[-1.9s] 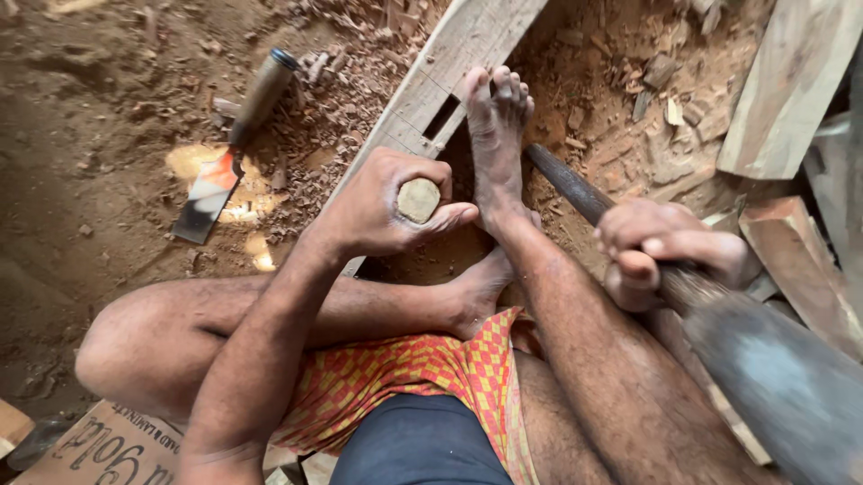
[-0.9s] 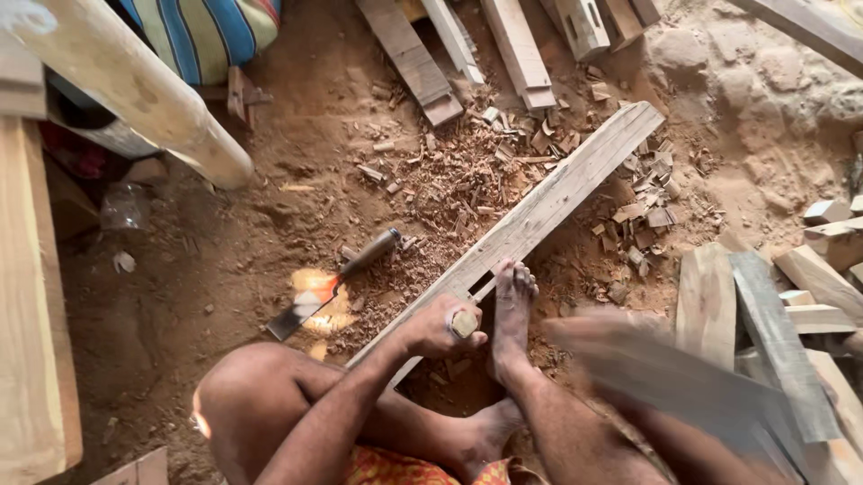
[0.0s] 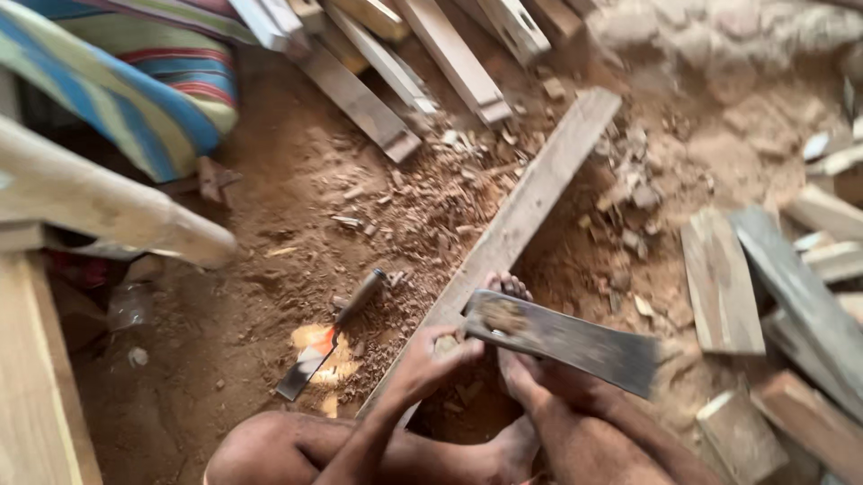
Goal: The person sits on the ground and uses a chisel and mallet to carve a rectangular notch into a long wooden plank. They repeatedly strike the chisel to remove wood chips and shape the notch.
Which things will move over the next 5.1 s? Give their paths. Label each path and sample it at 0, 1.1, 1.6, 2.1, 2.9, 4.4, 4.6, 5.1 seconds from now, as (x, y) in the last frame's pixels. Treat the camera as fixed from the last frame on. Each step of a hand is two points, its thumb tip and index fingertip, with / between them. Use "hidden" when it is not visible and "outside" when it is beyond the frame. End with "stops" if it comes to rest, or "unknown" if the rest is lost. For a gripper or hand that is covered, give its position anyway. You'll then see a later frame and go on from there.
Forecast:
chisel with round wooden handle: (446, 345) (431, 339) (455, 359) (446, 363) hidden (419, 325) (443, 343) (459, 373)
adze with iron head and dark handle: (556, 344) (726, 461) (661, 434) (510, 403) (531, 312) (745, 457) (761, 472) (652, 405)
left hand: (481, 342)/(481, 333) (471, 361)/(446, 352) (491, 372)/(469, 370) (469, 374)/(454, 377) (483, 347)/(483, 315) (460, 332)/(440, 331) (475, 353)/(453, 356) (482, 388)/(471, 374)
right hand: (538, 323)/(529, 300) (505, 317)/(502, 295) (521, 319)/(530, 300) (498, 385)/(505, 362) (529, 334)/(527, 316) (516, 319)/(507, 293) (510, 318)/(509, 298) (585, 337)/(573, 306)

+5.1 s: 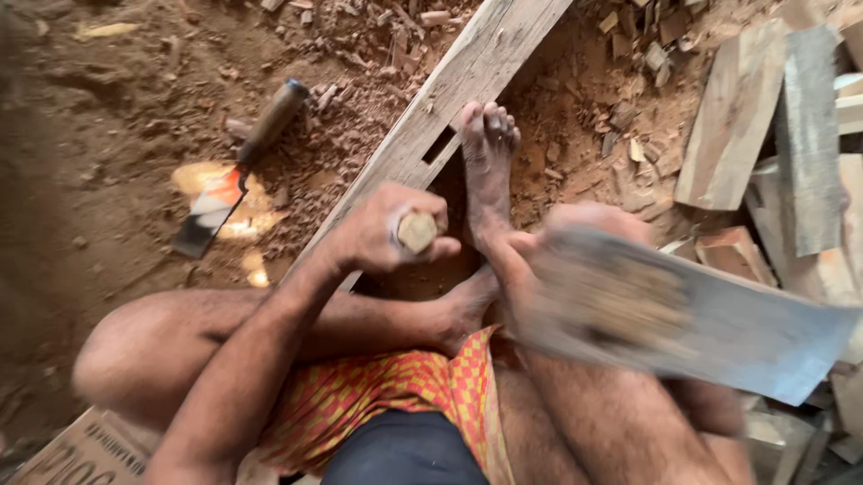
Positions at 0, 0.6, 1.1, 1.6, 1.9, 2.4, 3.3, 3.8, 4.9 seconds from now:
chisel with round wooden handle: (415, 232) (410, 202) (406, 181) (408, 187) (409, 191) (346, 286) (420, 233) hidden (410, 181)
adze with iron head and dark handle: (661, 310) (463, 175) (737, 179) (539, 197) (610, 232) (676, 265) (673, 319) (537, 227) (556, 175)
left hand: (443, 251)/(430, 233) (444, 220)/(431, 192) (439, 202)/(417, 193) (462, 139)/(457, 135) (452, 187)/(437, 185) (382, 293)/(358, 297) (463, 254)/(427, 238) (433, 227)/(434, 214) (454, 179)/(433, 181)
right hand: (593, 213)/(590, 171) (500, 163)/(489, 136) (603, 135)/(602, 96) (501, 151)/(505, 126) (465, 120)/(467, 90) (470, 127)/(468, 100) (466, 131)/(467, 107) (519, 197)/(526, 174) (502, 172)/(507, 170)

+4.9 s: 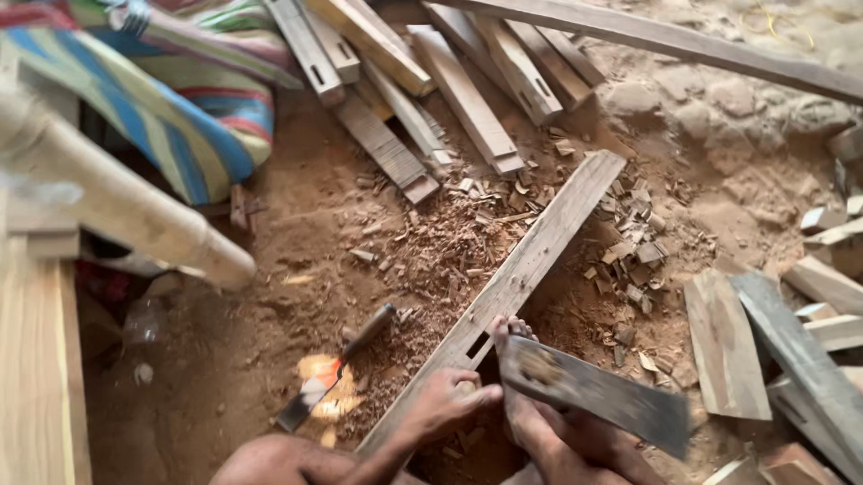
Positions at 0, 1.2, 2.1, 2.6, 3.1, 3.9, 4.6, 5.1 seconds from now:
chisel with round wooden handle: (465, 388) (427, 445) (410, 338) (455, 371) (477, 401) (485, 359) (491, 335) (471, 369)
adze with iron head and dark handle: (587, 391) (689, 427) outside outside (740, 436) (531, 332) (673, 426) outside
left hand: (499, 386)/(483, 391) (452, 456)/(445, 457) (463, 336)/(445, 296) (490, 388)/(472, 386) (511, 414)/(490, 405) (504, 376)/(492, 375) (502, 342)/(492, 351) (511, 385)/(490, 382)
right hand: (540, 388)/(545, 387) (502, 340)/(500, 328) (497, 342)/(502, 349) (496, 374)/(512, 342) (507, 362)/(505, 327) (518, 389)/(515, 370) (504, 353)/(501, 324) (508, 371)/(513, 336)

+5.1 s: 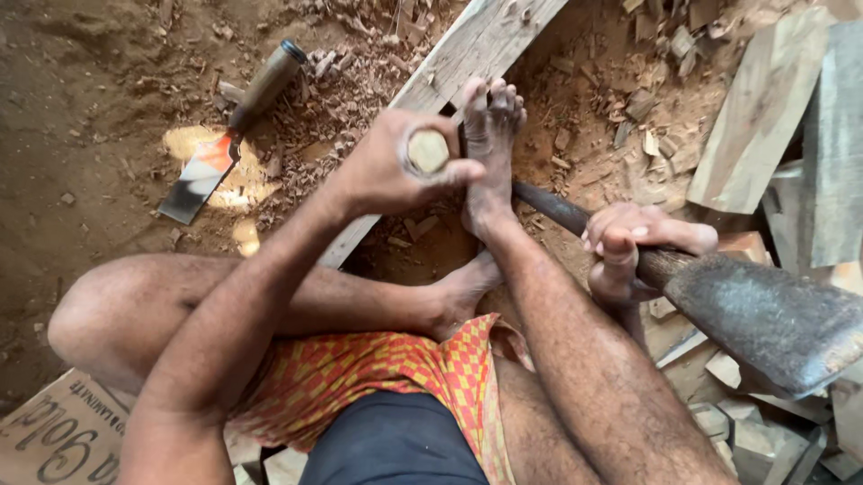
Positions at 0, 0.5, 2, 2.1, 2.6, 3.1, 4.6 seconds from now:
chisel with round wooden handle: (426, 151) (452, 158) (454, 117) (430, 115) (412, 140) (456, 162) (374, 195)
adze with iron head and dark handle: (694, 286) (598, 193) (647, 266) (652, 258) (734, 288) (756, 284) (645, 204)
left hand: (481, 178)/(452, 168) (483, 183)/(472, 162) (477, 125)/(462, 117) (465, 135)/(443, 131) (439, 191)/(437, 148) (492, 188)/(471, 177) (441, 162)/(410, 173)
right hand: (476, 137)/(490, 90) (475, 142)/(484, 97) (466, 120)/(467, 81) (477, 122)/(466, 81) (466, 132)/(503, 88) (474, 144)/(504, 112) (562, 161)/(582, 156)

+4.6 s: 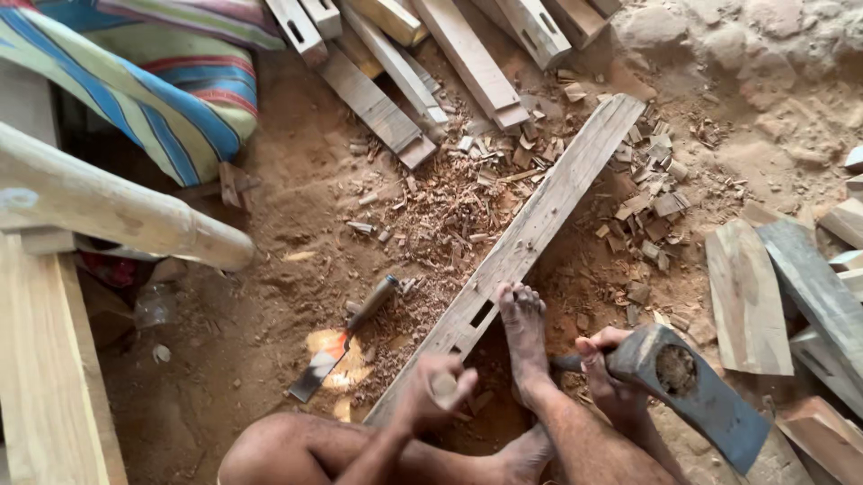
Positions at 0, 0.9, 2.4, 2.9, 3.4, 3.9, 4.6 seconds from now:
chisel with round wooden handle: (444, 384) (491, 306) (496, 343) (496, 341) (470, 350) (476, 348) (495, 299)
adze with iron head and dark handle: (661, 375) (656, 379) (775, 388) (815, 380) (538, 329) (666, 327) (674, 351)
left hand: (493, 354)/(470, 366) (503, 291)/(498, 299) (527, 359)/(516, 344) (519, 357)/(508, 350) (500, 355)/(501, 329) (498, 338)/(484, 341) (499, 302)/(499, 299)
right hand: (583, 345)/(598, 340) (513, 299)/(508, 284) (504, 324)/(513, 292) (510, 327)/(510, 291) (525, 357)/(524, 327) (594, 314)/(613, 315) (548, 304)/(559, 302)

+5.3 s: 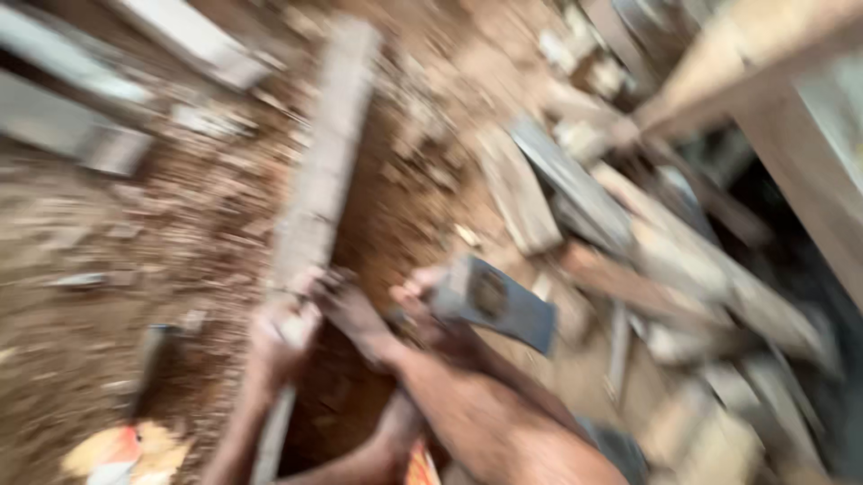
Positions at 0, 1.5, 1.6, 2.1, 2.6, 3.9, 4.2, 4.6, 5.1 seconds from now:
chisel with round wooden handle: (293, 327) (337, 322) (335, 317) (327, 303) (307, 319) (322, 336) (329, 327) (335, 311) (313, 338)
adze with iron head and dark handle: (479, 299) (545, 233) (433, 274) (546, 210) (486, 244) (552, 299) (556, 260) (580, 247) (392, 279)
left hand: (318, 315)/(311, 316) (366, 324)/(348, 327) (355, 326)/(346, 318) (352, 304)/(339, 290) (337, 311)/(328, 309) (357, 333)/(342, 329) (360, 332)/(345, 325) (357, 320)/(351, 315) (346, 335)/(337, 323)
right hand: (320, 294)/(316, 276) (363, 308)/(349, 302) (371, 311)/(359, 305) (415, 252)/(404, 204) (403, 270)/(405, 260) (355, 297)/(345, 282) (351, 296)/(342, 272) (364, 282)/(337, 293) (352, 312)/(340, 284)

